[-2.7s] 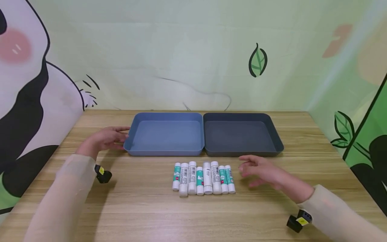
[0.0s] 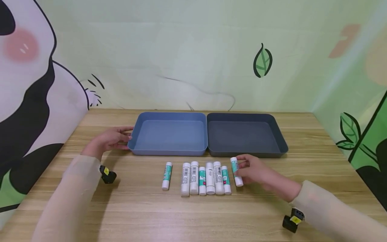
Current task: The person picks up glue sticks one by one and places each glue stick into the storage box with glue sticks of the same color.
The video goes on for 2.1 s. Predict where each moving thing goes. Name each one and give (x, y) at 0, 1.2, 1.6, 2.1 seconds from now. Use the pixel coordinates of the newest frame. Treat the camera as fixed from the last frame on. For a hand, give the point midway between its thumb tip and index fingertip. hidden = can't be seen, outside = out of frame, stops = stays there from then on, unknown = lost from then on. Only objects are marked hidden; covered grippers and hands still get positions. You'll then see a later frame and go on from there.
green and white glue stick: (236, 171) (249, 121) (245, 102) (234, 97)
right hand: (230, 163) (241, 115) (237, 99) (228, 95)

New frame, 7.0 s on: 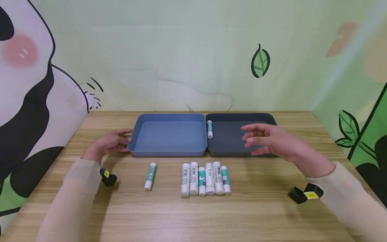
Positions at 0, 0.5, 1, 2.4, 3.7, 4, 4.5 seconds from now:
green and white glue stick: (226, 180) (226, 180) (226, 180) (227, 179) (232, 162) (238, 139) (240, 103)
right hand: (237, 134) (235, 146) (232, 161) (221, 169) (225, 152) (231, 131) (232, 98)

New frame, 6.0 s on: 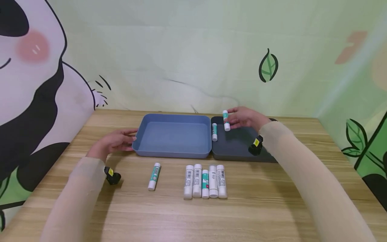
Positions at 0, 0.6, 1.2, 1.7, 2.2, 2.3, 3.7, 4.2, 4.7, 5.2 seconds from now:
green and white glue stick: (226, 120) (223, 129) (220, 131) stops
right hand: (221, 116) (218, 125) (216, 128) (215, 129) (215, 129) (215, 129) (227, 118) (237, 134) (228, 162) (221, 169)

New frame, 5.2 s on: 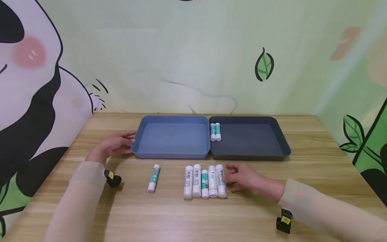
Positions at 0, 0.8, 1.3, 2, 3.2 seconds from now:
white glue stick: (221, 181) (222, 181) (225, 179) (230, 173) (225, 98)
right hand: (220, 168) (217, 170) (218, 168) (222, 162) (217, 93)

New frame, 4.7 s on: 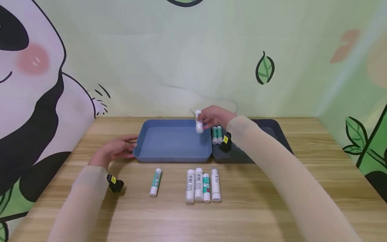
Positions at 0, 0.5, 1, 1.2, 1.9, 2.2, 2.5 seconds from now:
white glue stick: (199, 122) (198, 129) (194, 134) stops
right hand: (196, 118) (194, 126) (191, 131) (190, 132) (190, 132) (193, 124) (196, 119)

